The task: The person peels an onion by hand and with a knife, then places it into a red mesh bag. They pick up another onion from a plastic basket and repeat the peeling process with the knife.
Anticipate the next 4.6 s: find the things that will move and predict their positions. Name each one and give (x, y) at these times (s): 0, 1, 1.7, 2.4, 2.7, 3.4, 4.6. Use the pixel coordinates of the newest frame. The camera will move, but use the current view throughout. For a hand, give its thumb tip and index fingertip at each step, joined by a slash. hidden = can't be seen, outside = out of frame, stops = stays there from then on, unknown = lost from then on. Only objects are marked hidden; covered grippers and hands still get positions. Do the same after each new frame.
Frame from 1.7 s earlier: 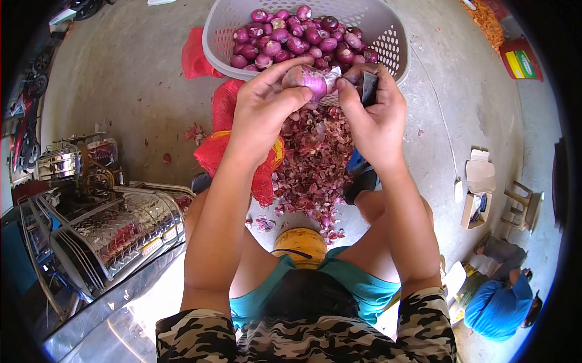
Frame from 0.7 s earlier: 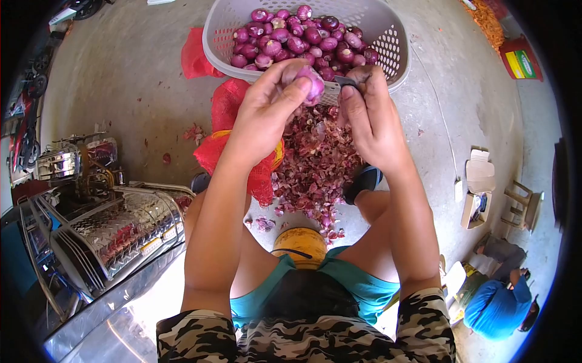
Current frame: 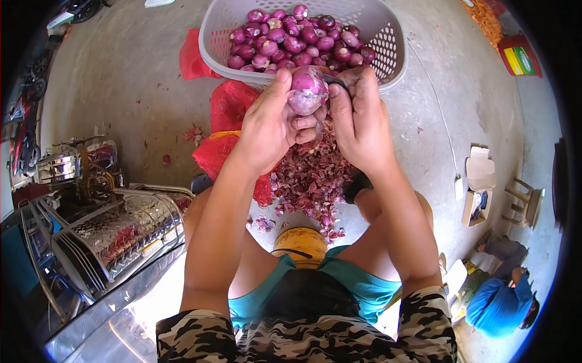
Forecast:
small dark-bladed knife: (336, 82) (336, 82) (333, 81) (340, 75) (337, 85) (341, 74) (320, 86)
left hand: (276, 68)/(317, 79) (314, 89)/(308, 55) (314, 91)/(311, 57) (319, 93)/(317, 58) (315, 91)/(314, 55) (315, 95)/(318, 61) (277, 74)/(294, 58)
right hand: (327, 90)/(342, 83) (333, 92)/(348, 84) (331, 90)/(345, 81) (338, 83)/(349, 76) (334, 93)/(348, 87) (340, 83)/(341, 66) (316, 95)/(329, 84)

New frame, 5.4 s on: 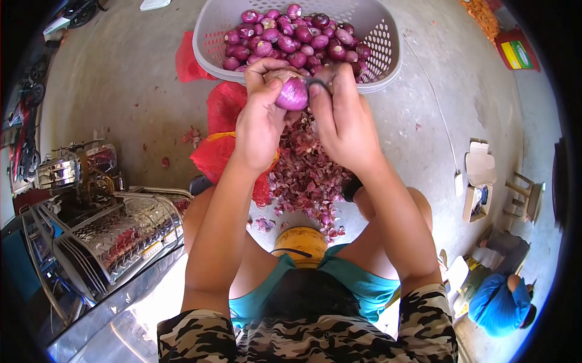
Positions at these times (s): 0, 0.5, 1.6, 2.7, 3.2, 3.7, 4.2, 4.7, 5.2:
red onion: (290, 91) (287, 91) (288, 94) (282, 89) (278, 74) (287, 78) stops
small dark-bladed knife: (316, 83) (313, 89) (327, 76) (310, 109) (322, 81) (315, 82) (319, 84) (318, 77) (313, 83)
left hand: (267, 79)/(282, 62) (265, 77)/(280, 64) (260, 77)/(283, 66) (256, 66)/(281, 68) (254, 60)/(271, 58) (273, 69)/(277, 64) (271, 69)/(279, 63) (278, 70)/(279, 63) (275, 71)/(277, 66)
right hand: (312, 91)/(327, 78) (311, 95)/(322, 75) (324, 85)/(327, 70) (302, 124)/(308, 106) (321, 94)/(337, 79) (311, 93)/(319, 74) (316, 93)/(331, 71) (312, 89)/(331, 73) (310, 94)/(317, 68)

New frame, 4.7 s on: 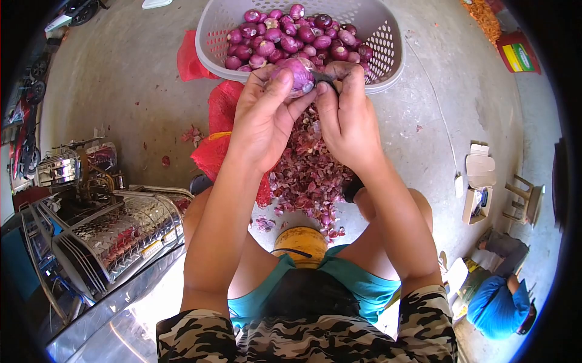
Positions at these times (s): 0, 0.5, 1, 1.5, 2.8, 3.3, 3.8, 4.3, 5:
small dark-bladed knife: (322, 78) (317, 84) (321, 88) (321, 80) (319, 83) (323, 88) (327, 80) (325, 87) (345, 69)
left hand: (282, 70)/(283, 63) (279, 72)/(281, 66) (281, 72)/(283, 65) (287, 74)/(285, 64) (307, 90)/(285, 65) (303, 86)/(277, 57) (304, 89)/(287, 62) (307, 89)/(284, 61) (299, 91)/(282, 54)
right hand: (316, 90)/(335, 74) (314, 95)/(322, 69) (317, 94)/(330, 66) (317, 92)/(324, 65) (313, 93)/(321, 70) (321, 94)/(335, 64) (321, 92)/(329, 68) (322, 94)/(332, 72) (341, 79)/(350, 58)

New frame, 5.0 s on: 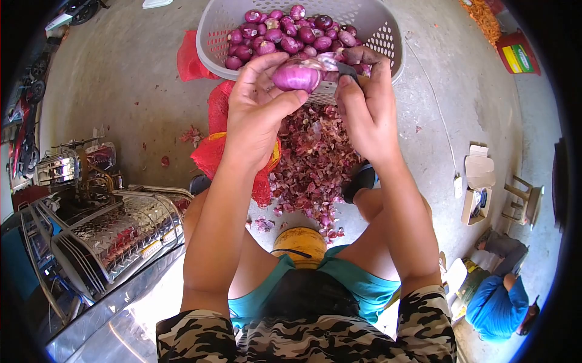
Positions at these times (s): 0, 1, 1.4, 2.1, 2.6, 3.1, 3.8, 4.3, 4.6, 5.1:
red onion: (296, 77) (297, 81) (300, 83) (293, 78) (289, 79) (295, 81) (299, 92) (297, 77) (290, 72) (294, 80)
small dark-bladed knife: (346, 70) (327, 82) (331, 82) (342, 75) (332, 82) (321, 78) (328, 80) (345, 71) (345, 73) (321, 87)
left hand: (300, 92)/(283, 55) (303, 101)/(288, 57) (305, 103)/(291, 57) (291, 93)/(287, 52) (276, 71)/(280, 59) (287, 75)/(286, 66) (296, 76)/(296, 51) (295, 82)/(289, 56) (277, 72)/(280, 57) (313, 93)/(285, 64)
right hand: (342, 80)/(351, 59) (325, 92)/(336, 79) (329, 91)/(337, 78) (342, 82)/(346, 71) (331, 94)/(340, 78) (316, 88)/(330, 77) (319, 90)/(327, 76) (334, 77)/(340, 70) (337, 80)/(346, 71) (321, 98)/(337, 84)

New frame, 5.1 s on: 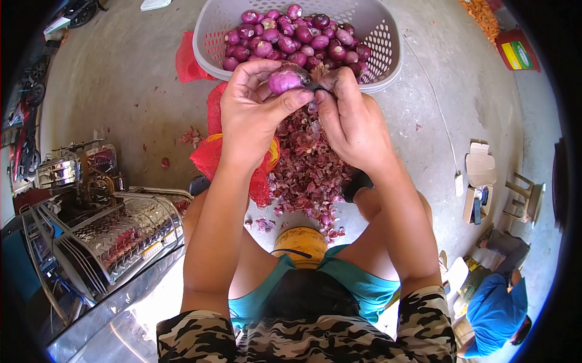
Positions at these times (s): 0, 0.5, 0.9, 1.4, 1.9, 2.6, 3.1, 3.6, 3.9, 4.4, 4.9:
small dark-bladed knife: (316, 87) (322, 73) (317, 79) (316, 81) (320, 77) (320, 81) (320, 79) (326, 77) (325, 72) (326, 74) (338, 80)
left hand: (307, 94)/(279, 64) (309, 97)/(284, 64) (313, 98)/(285, 66) (309, 99)/(287, 66) (314, 99)/(291, 68) (308, 98)/(289, 66) (311, 101)/(289, 66) (306, 92)/(276, 58) (305, 97)/(281, 57) (265, 68)/(291, 60) (267, 65)/(295, 64)
right hand: (316, 98)/(332, 83) (321, 84)/(337, 67) (317, 89)/(332, 79) (316, 90)/(329, 78) (323, 85)/(332, 77) (326, 90)/(333, 84) (322, 88)/(329, 83) (330, 88)/(337, 84) (324, 84)/(333, 81) (326, 84)/(332, 69) (322, 87)/(332, 73)

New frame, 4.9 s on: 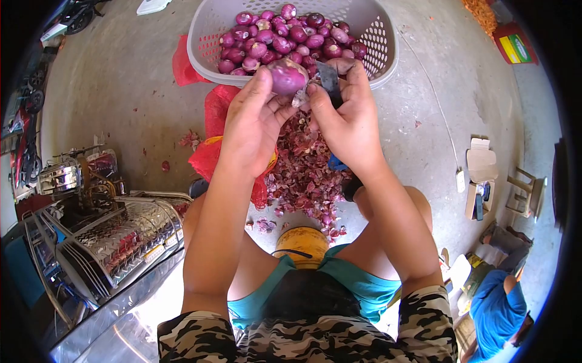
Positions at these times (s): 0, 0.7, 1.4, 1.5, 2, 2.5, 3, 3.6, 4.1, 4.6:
small dark-bladed knife: (328, 80) (308, 82) (312, 73) (312, 78) (314, 82) (322, 76) (318, 72) (306, 76) (310, 70) (328, 73)
left hand: (256, 69)/(285, 66) (257, 72)/(279, 65) (251, 79)/(278, 63) (251, 79)/(276, 62) (258, 81)/(275, 60) (276, 91)/(279, 62) (280, 96)/(280, 62) (286, 96)/(269, 57) (276, 96)/(268, 54) (279, 85)/(274, 59)
right hand: (313, 88)/(323, 73) (308, 95)/(320, 85) (311, 86)/(318, 75) (310, 86)/(317, 77) (318, 94)/(329, 77) (322, 88)/(334, 75) (318, 84)/(329, 73) (309, 87)/(320, 78) (312, 83)/(324, 75) (311, 82)/(315, 75)

